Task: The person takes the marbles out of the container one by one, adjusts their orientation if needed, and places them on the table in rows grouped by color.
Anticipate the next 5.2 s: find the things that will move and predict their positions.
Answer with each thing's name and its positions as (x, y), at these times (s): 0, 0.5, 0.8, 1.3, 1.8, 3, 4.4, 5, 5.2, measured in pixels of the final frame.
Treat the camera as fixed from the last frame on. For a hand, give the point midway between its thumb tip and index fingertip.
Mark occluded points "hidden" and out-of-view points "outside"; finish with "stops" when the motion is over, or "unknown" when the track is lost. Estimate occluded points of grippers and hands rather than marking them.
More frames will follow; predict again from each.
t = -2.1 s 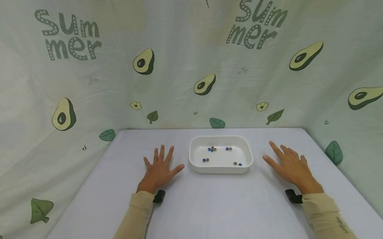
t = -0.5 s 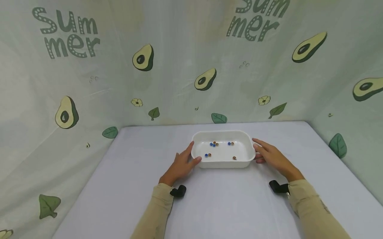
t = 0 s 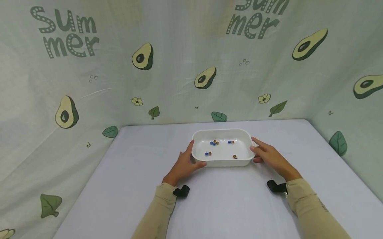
right hand: (255, 143) (254, 145) (254, 145) (254, 144) (254, 144) (254, 143) (253, 125) (240, 121) (237, 121)

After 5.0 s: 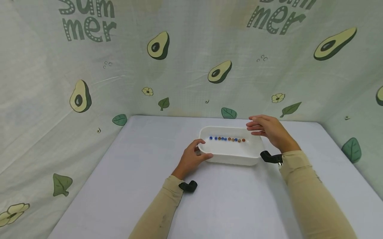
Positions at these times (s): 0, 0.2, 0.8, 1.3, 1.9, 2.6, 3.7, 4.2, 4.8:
right hand: (254, 119) (251, 118) (245, 121) (239, 126) (235, 135) (235, 137) (228, 141) stops

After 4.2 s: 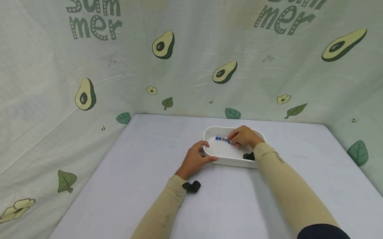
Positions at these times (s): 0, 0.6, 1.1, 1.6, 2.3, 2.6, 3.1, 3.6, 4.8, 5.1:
blue glass marble: (230, 141) (229, 141) (230, 140) (232, 135) (237, 129) (239, 127) (241, 131) (240, 138) (225, 155) (219, 160)
right hand: (232, 142) (231, 142) (231, 142) (234, 135) (239, 129) (243, 127) (244, 131) (243, 138) (227, 157) (221, 161)

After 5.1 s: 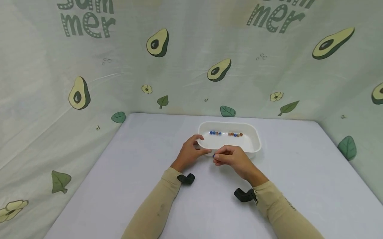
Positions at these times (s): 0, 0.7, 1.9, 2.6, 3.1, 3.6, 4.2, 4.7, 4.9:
blue glass marble: (214, 157) (204, 162) (203, 167) stops
right hand: (216, 158) (205, 164) (205, 170) (205, 171) (206, 171) (207, 169) (212, 165) (220, 163) (222, 162)

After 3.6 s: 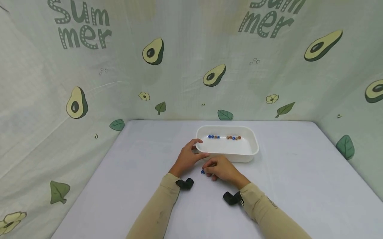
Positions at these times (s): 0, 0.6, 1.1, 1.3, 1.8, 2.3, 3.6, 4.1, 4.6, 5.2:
right hand: (205, 173) (209, 169) (218, 167) (220, 166) (223, 165) (228, 143) (227, 126) (223, 130) (221, 134) (220, 137)

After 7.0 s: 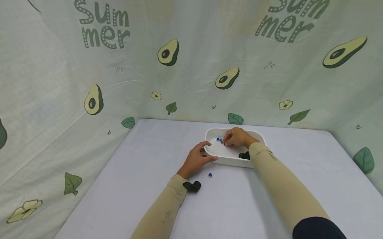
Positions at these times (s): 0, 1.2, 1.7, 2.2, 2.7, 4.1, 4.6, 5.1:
blue glass marble: (225, 143) (229, 129) (232, 131) (234, 130) (235, 134) (233, 149) (227, 157) (221, 164)
right hand: (227, 144) (231, 128) (235, 130) (236, 129) (237, 134) (235, 150) (230, 158) (223, 166)

